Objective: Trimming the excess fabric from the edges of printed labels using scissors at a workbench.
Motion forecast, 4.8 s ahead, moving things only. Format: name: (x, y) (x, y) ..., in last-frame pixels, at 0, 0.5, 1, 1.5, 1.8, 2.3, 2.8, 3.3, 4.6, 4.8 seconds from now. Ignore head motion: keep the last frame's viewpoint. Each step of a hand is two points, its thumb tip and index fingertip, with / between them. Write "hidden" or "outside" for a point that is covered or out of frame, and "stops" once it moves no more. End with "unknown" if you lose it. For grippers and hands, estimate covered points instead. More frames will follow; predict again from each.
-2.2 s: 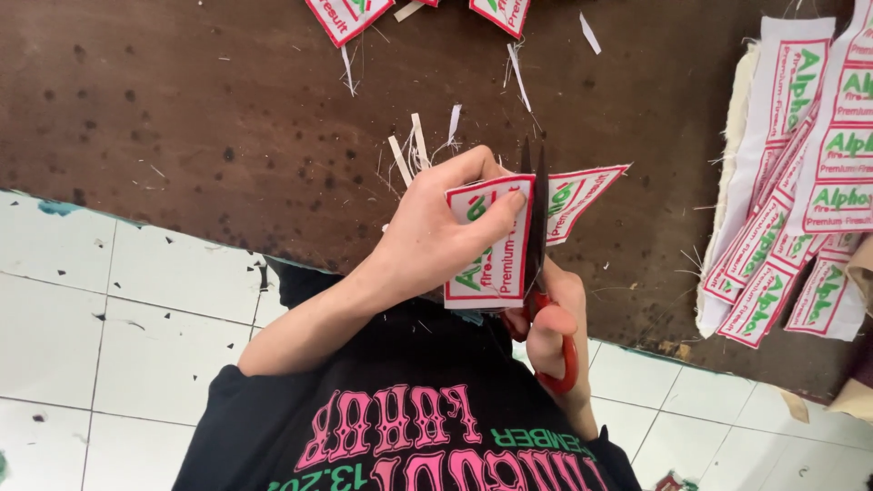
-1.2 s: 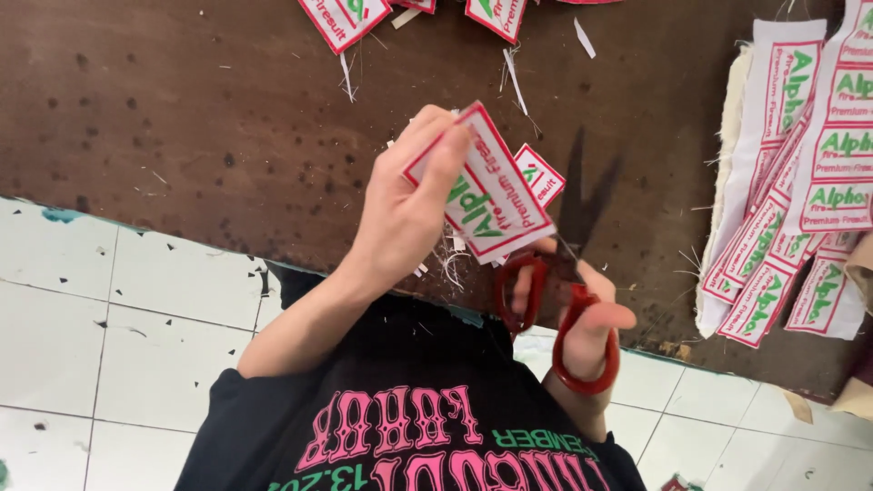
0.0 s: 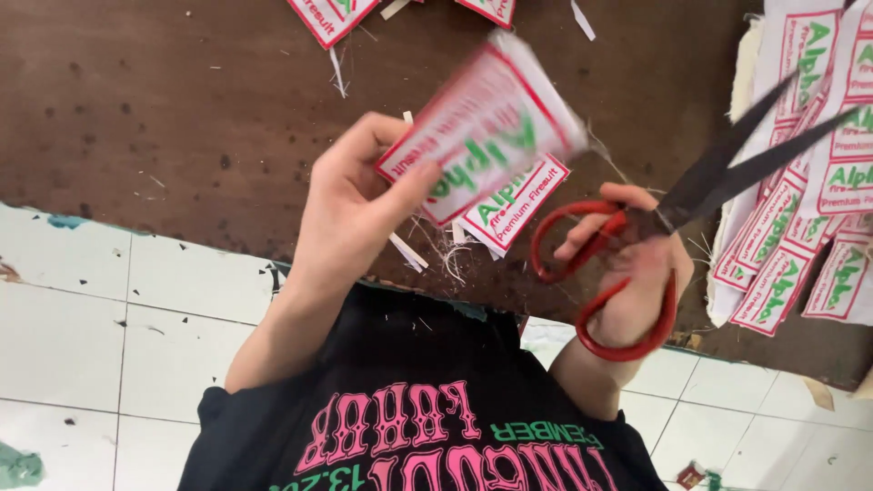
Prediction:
red-handled scissors: (655, 225) (527, 255) (535, 249) (528, 253) (528, 254) (534, 263) (537, 268) (529, 272) (526, 281) (526, 280)
Alpha fabric label: (484, 130) (457, 111) (428, 182) (433, 188) (427, 189) (441, 200) (450, 212) (450, 221) (432, 209) (435, 214)
left hand: (443, 171)/(435, 160) (468, 168)/(460, 147) (511, 201)/(506, 186) (512, 183)/(508, 185) (514, 184)/(511, 189) (528, 192)/(524, 205) (525, 201)/(522, 222) (524, 208)/(523, 237) (531, 201)/(518, 253) (536, 207)/(518, 255)
right hand: (654, 244)/(601, 195) (558, 311)/(484, 232) (582, 323)/(484, 238) (543, 338)/(481, 261) (543, 328)/(486, 269) (567, 367)/(495, 295) (573, 371)/(498, 299) (562, 387)/(472, 289) (553, 367)/(489, 304) (554, 361)/(495, 306)

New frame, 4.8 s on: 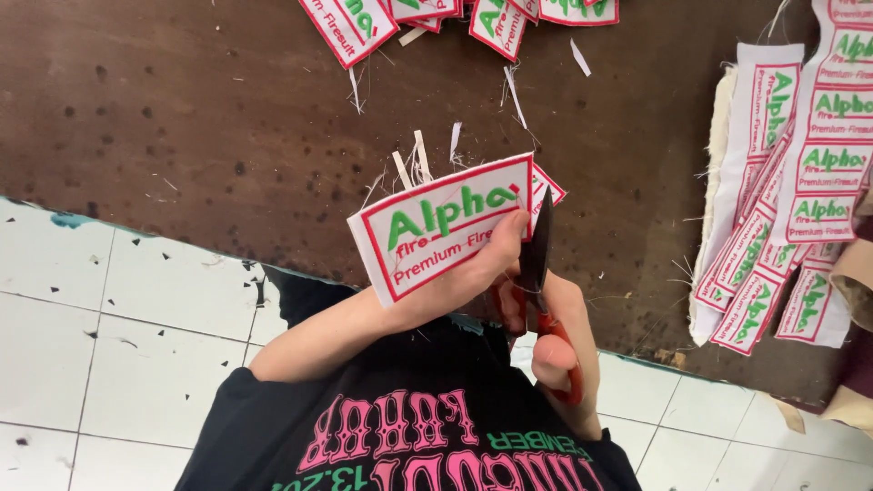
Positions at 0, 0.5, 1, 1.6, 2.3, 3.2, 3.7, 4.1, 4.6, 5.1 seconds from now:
Alpha fabric label: (445, 224) (442, 224) (447, 234) (438, 228) (443, 234) (433, 156) (472, 137) (479, 140) stops
left hand: (540, 220)/(521, 265) (539, 214)/(523, 253) (532, 226)/(518, 265) (541, 228)/(528, 266) (536, 244)/(526, 281) (477, 202)/(477, 216) (511, 205)/(505, 212) (510, 204)/(504, 214) (508, 204)/(507, 210) (512, 207)/(514, 206)
right hand: (564, 355)/(497, 313) (577, 359)/(484, 299) (563, 380)/(500, 320) (571, 381)/(486, 302) (563, 366)/(494, 313) (562, 344)/(494, 267) (575, 355)/(489, 261) (564, 345)/(488, 282) (564, 342)/(486, 278) (560, 330)/(490, 290)

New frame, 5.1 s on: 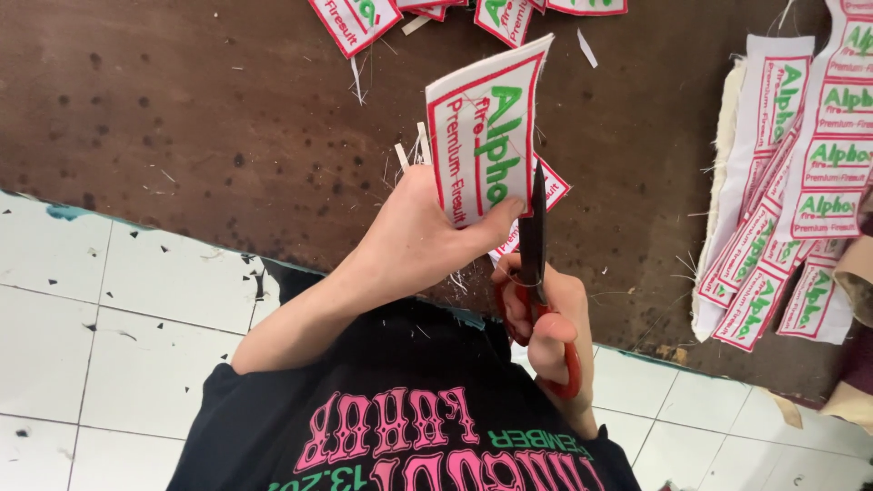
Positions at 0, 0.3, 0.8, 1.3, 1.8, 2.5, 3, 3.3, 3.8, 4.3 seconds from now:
Alpha fabric label: (484, 136) (492, 150) (502, 164) (501, 170) (491, 167) (485, 166) (485, 172) (490, 183) (493, 192) (493, 195)
left hand: (519, 201)/(521, 201) (523, 213)/(536, 209) (525, 227)/(544, 212) (527, 220)/(531, 217) (522, 182)/(530, 189) (519, 181)/(525, 184) (518, 187)/(524, 192) (522, 196)/(527, 203) (523, 206)/(547, 194) (521, 194)/(523, 199)
right hand: (569, 328)/(495, 285) (572, 344)/(483, 264) (567, 347)/(505, 301) (565, 337)/(497, 285) (547, 327)/(480, 255) (535, 311)/(482, 252) (541, 324)/(484, 263) (560, 347)/(478, 273) (557, 348)/(513, 314) (555, 336)/(516, 313)

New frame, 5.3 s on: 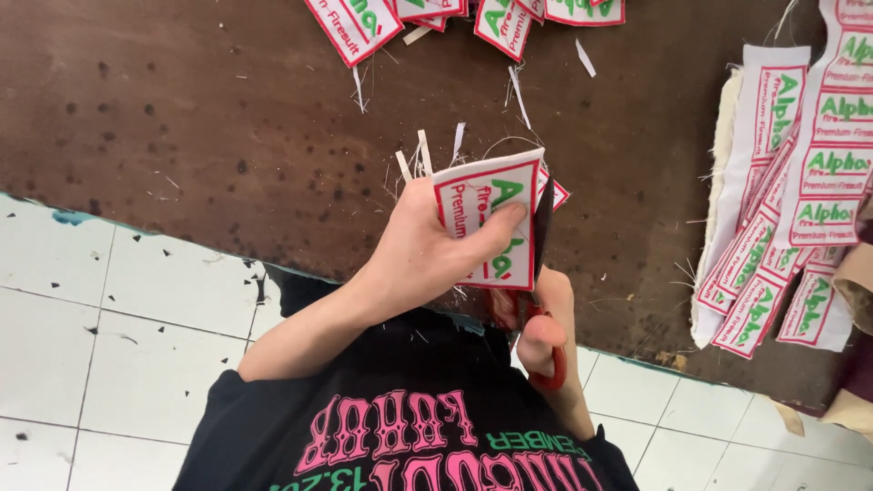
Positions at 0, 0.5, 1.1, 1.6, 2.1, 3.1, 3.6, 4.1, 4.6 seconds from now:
red-handled scissors: (535, 278) (539, 282) (540, 286) (542, 291) (544, 288) (543, 287) (542, 282) (546, 281) (518, 290)
Alpha fabric label: (488, 222) (496, 231) (501, 231) (498, 237) (496, 240) (497, 262) (494, 260) (498, 271) (457, 251)
left hand: (519, 205)/(508, 226) (526, 216)/(492, 243) (519, 198)/(527, 198) (516, 209)/(508, 223) (527, 218)/(495, 229) (535, 218)/(511, 231) (527, 221)/(507, 231) (532, 233)/(505, 243) (489, 227)/(478, 206)
right hand: (556, 335)/(515, 317) (563, 343)/(506, 320) (573, 356)/(507, 322) (571, 350)/(485, 292) (566, 354)/(480, 302) (559, 347)/(480, 273) (548, 343)/(485, 283) (565, 341)/(499, 297) (556, 350)/(486, 312)

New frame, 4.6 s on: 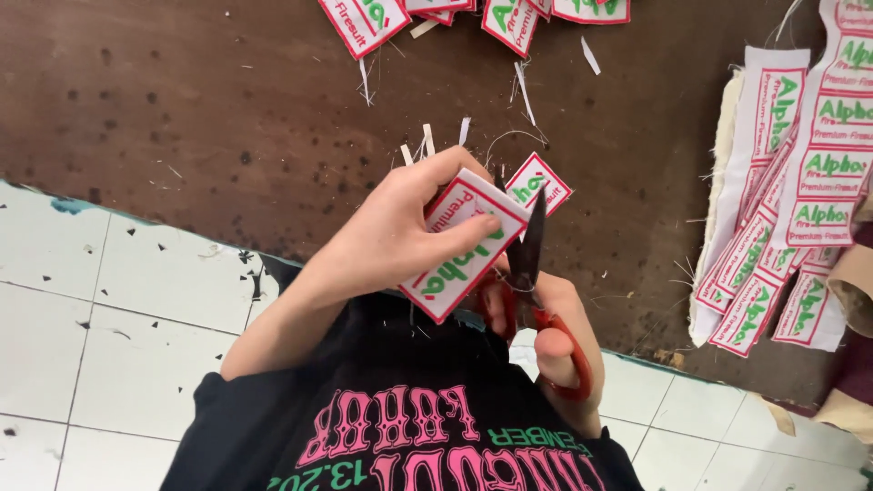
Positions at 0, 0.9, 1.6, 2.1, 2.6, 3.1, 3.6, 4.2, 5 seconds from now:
Alpha fabric label: (461, 245) (456, 230) (447, 216) (450, 216) (451, 217) (456, 226) (461, 239) (460, 251) (460, 264)
left hand: (493, 222)/(483, 200) (526, 184)/(548, 202) (524, 187)/(542, 208) (533, 206)/(547, 224) (544, 217)/(552, 233) (557, 240)/(558, 252) (558, 261)/(555, 270) (563, 287)/(552, 286) (557, 316)/(542, 303)
right hand: (565, 342)/(490, 307) (570, 341)/(483, 313) (555, 352)/(477, 292) (552, 346)/(488, 308) (570, 338)/(501, 315) (562, 353)/(495, 311) (564, 355)/(500, 315) (560, 352)/(499, 312) (565, 346)/(502, 319)

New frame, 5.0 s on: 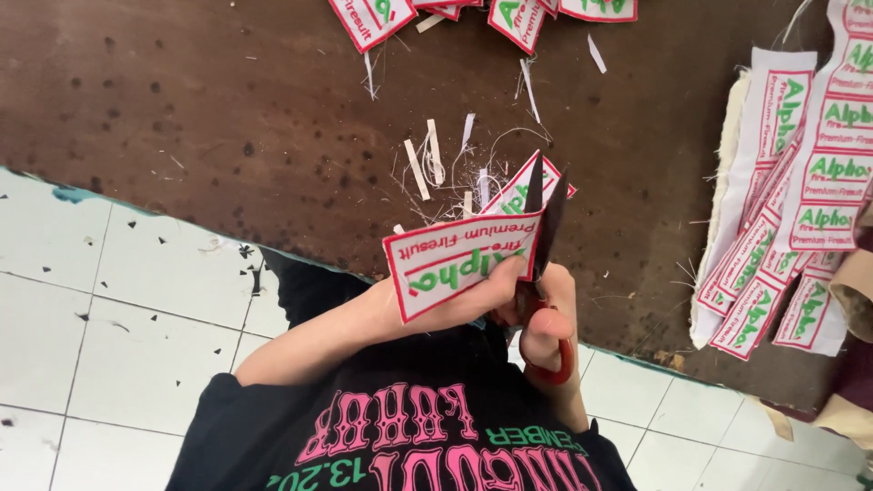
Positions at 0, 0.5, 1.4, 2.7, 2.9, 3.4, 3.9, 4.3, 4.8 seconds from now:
red-handled scissors: (535, 280) (549, 275) (609, 309) (576, 332) (549, 343) (569, 330) (547, 289) (549, 284) (543, 280)
Alpha fabric label: (461, 262) (464, 229) hidden hidden hidden hidden hidden hidden hidden
Alpha fabric label: (527, 196) (527, 196) (527, 196) (562, 205) (532, 225) (452, 170) (450, 198) (447, 205) (454, 210)
left hand: (558, 315)/(543, 303) (528, 311)/(512, 293) unknown
right hand: (566, 344)/(503, 318) (552, 304)/(498, 256) (664, 357)/(553, 300) (615, 359)/(535, 353) (612, 390)/(526, 372) (631, 374)/(518, 334) (565, 329)/(500, 293) (600, 351)/(494, 279) (584, 346)/(491, 276)

